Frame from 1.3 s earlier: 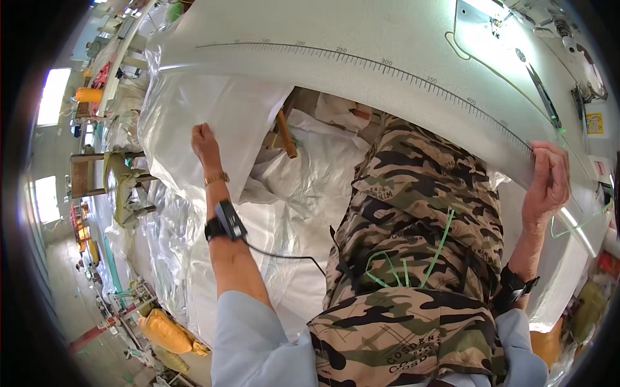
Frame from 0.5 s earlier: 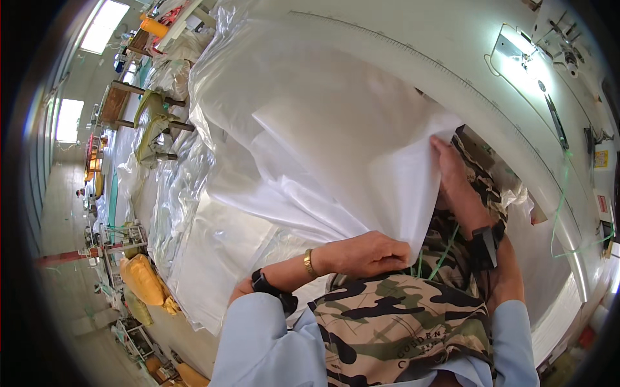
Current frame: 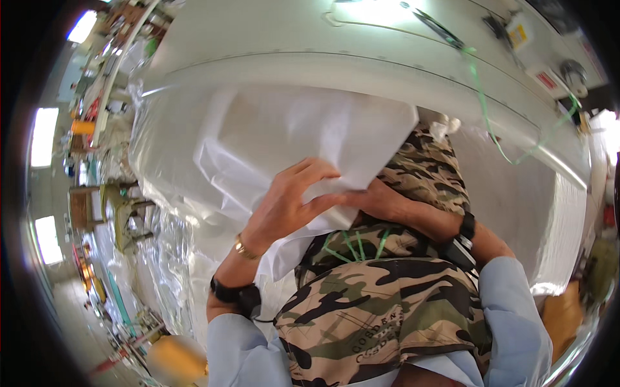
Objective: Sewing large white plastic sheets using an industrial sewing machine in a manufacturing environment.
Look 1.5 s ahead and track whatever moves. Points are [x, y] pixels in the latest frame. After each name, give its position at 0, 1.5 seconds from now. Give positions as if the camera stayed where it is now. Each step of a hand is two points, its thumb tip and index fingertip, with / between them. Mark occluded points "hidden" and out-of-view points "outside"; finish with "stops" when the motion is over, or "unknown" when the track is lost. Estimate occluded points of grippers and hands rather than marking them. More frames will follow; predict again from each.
left hand: [342, 202]/[336, 180] [362, 164]/[360, 169]
right hand: [339, 197]/[334, 183] [365, 160]/[362, 162]

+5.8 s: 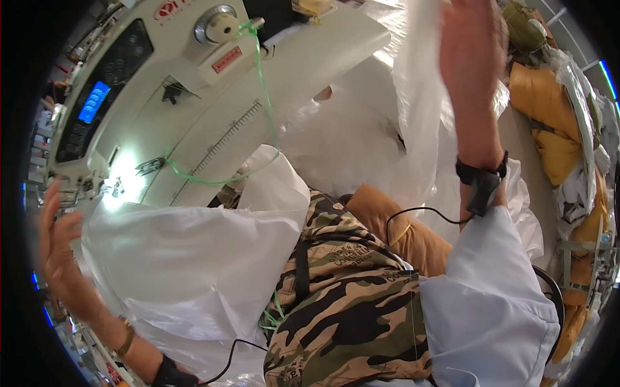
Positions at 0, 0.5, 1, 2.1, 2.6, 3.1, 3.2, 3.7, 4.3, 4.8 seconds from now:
clear plastic liner: [418, 97] [122, 98] [166, 282] [187, 289] [160, 194] [170, 245] [178, 259] [139, 258] [107, 251] [135, 296]
right hand: outside [258, 190]/outside [341, 157]/[321, 147] [333, 136]/[334, 139] [68, 233]/[83, 201] [157, 161]/[156, 154] [175, 221]/[146, 193] [93, 240]/[84, 220] [130, 171]/[128, 164] [97, 235]/[101, 225]

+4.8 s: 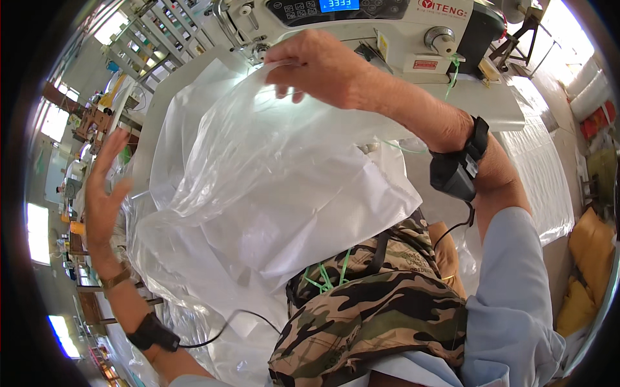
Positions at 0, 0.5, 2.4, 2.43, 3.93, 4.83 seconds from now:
white woven plastic sheet: [291, 213] [291, 213] [291, 213] [291, 213] [291, 213] [248, 185]
clear plastic liner: [242, 155] [229, 118] [261, 200] [259, 201] [242, 188] [254, 184]
left hand: [134, 183]/[118, 137] [157, 179]/[146, 157] [232, 155]/[215, 140] [231, 155]/[214, 139] [171, 82]/[175, 90] [209, 109]/[211, 117]
right hand: [269, 80]/[271, 81] [310, 125]/[292, 120] [240, 139]/[244, 126] [238, 143]/[244, 135] [329, 245]/[326, 242] [299, 157]/[281, 146]

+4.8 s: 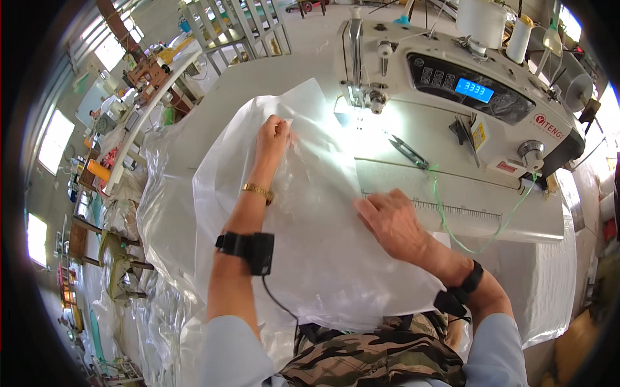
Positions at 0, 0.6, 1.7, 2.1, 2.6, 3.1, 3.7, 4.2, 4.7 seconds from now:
white woven plastic sheet: [310, 223] [318, 240] [354, 246] [359, 270] [370, 284] [390, 294] [376, 302] [375, 303] [366, 298]
clear plastic liner: [315, 223] [321, 244] [338, 244] [339, 263] [347, 268] [362, 276] [352, 280] [347, 283] [341, 275]
left hand: [289, 121]/[288, 129] [362, 123]/[357, 130] [374, 131]/[358, 134] [375, 130]/[354, 133] [386, 133]/[356, 140] [390, 136]/[355, 157] [396, 137]/[362, 157] [411, 180]/[369, 162] [399, 167]/[363, 182]
right hand: [373, 216]/[361, 200] [370, 288]/[355, 269] [398, 243]/[414, 209] [384, 206]/[413, 182] [395, 169]/[399, 180] [412, 171]/[418, 165] [398, 163]/[405, 187] [405, 160]/[401, 174] [391, 191]/[393, 209]

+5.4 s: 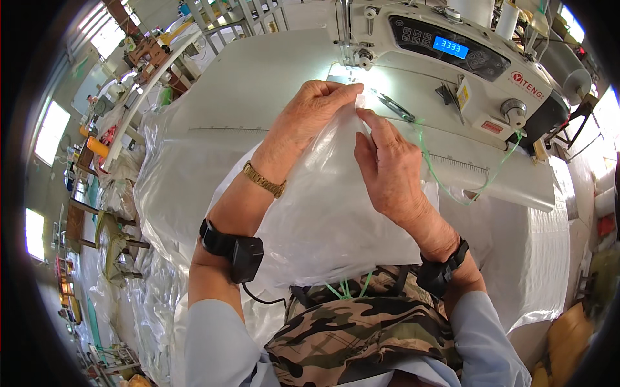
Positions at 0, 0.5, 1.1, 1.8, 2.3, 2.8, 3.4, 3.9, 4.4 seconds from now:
white woven plastic sheet: [325, 208] [319, 202] [321, 197] [314, 201] [310, 188] [311, 192] [312, 193] [309, 193] [289, 208]
clear plastic liner: [320, 203] [324, 199] [331, 188] [324, 200] [321, 191] [320, 190] [321, 194] [316, 183] [295, 199]
left hand: [356, 89]/[357, 104] [347, 99]/[333, 105] [354, 97]/[345, 92] [347, 116]/[346, 100] [346, 115]/[344, 99] [346, 110]/[346, 94] [342, 112]/[338, 96] [301, 243]/[273, 201] [287, 262]/[267, 243]
right hand: [362, 142]/[360, 114] [356, 133]/[358, 123] [358, 107]/[355, 104] [352, 108]/[358, 104] [350, 108]/[354, 100] [353, 109]/[356, 101] [355, 107]/[356, 101] [368, 129]/[371, 121] [337, 215]/[338, 211]

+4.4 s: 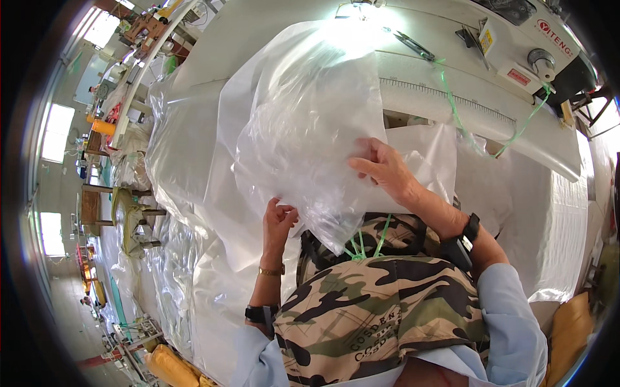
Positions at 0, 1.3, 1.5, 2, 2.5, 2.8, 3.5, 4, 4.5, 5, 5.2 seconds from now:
white woven plastic sheet: [300, 150] [300, 150] [300, 150] [300, 150] [300, 150] [300, 150] [300, 150] [338, 144] [319, 151] [308, 178] [282, 164]
clear plastic liner: [305, 145] [308, 167] [308, 167] [300, 181] [277, 176] [276, 184] [277, 168] [281, 161] [275, 166] [263, 140] [260, 91]
left hand: [299, 213]/[278, 194] [271, 173]/[270, 159] [245, 207]/[242, 208] [230, 267]/[230, 267] [152, 229]/[151, 229] [133, 184]/[134, 182] [353, 179]/[341, 160] [340, 169]/[343, 172] [340, 174]/[340, 178] [297, 163]/[295, 164] [253, 129]/[253, 127]
right hand: [350, 160]/[352, 157] [361, 168]/[356, 190] [357, 175]/[352, 191] [343, 190]/[346, 201] [359, 190]/[365, 207] [353, 186]/[352, 203] [338, 233]/[340, 223] [369, 170]/[380, 171] [339, 241]/[343, 234] [341, 226]/[335, 190] [281, 161]/[277, 133]

